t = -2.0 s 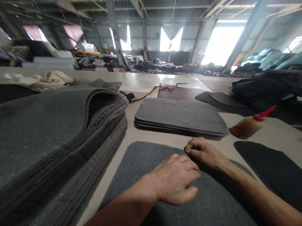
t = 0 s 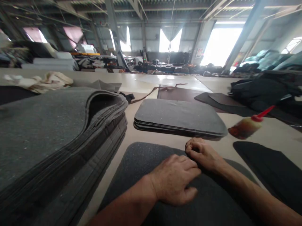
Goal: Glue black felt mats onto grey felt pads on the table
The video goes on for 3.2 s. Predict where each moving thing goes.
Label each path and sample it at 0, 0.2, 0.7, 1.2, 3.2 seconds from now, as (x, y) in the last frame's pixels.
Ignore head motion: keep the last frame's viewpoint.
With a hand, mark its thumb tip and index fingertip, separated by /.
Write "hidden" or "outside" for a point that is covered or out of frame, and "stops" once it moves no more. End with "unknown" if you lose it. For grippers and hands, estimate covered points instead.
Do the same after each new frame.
grey felt pad: (175, 189) (175, 189) (175, 189) (175, 189) (203, 150)
left hand: (198, 192)/(201, 175) (199, 191)/(198, 169) (198, 193)/(189, 153) (196, 191)/(180, 147) unknown
right hand: (188, 150)/(189, 154) (189, 148)/(188, 147) (192, 143)/(190, 143) (209, 183)/(206, 160) outside

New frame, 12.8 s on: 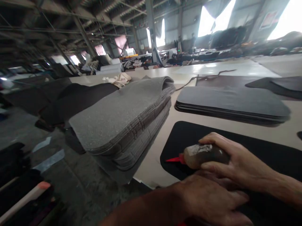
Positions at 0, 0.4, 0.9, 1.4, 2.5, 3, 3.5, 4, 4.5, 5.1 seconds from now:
glue bottle with red nozzle: (202, 156) (198, 158) (194, 142) (198, 118) outside outside outside hidden outside (263, 190)
left hand: outside/(242, 203) outside/(239, 203) outside/(245, 200) outside/(244, 198) (232, 189)/(225, 165) (220, 166)/(205, 138) (220, 167)/(204, 139) (222, 168)/(204, 139) (216, 161)/(204, 137) (203, 137)/(202, 133)
right hand: (202, 161)/(199, 146) (200, 163)/(198, 153) (194, 145)/(193, 140) (197, 120)/(197, 115) outside outside outside unknown

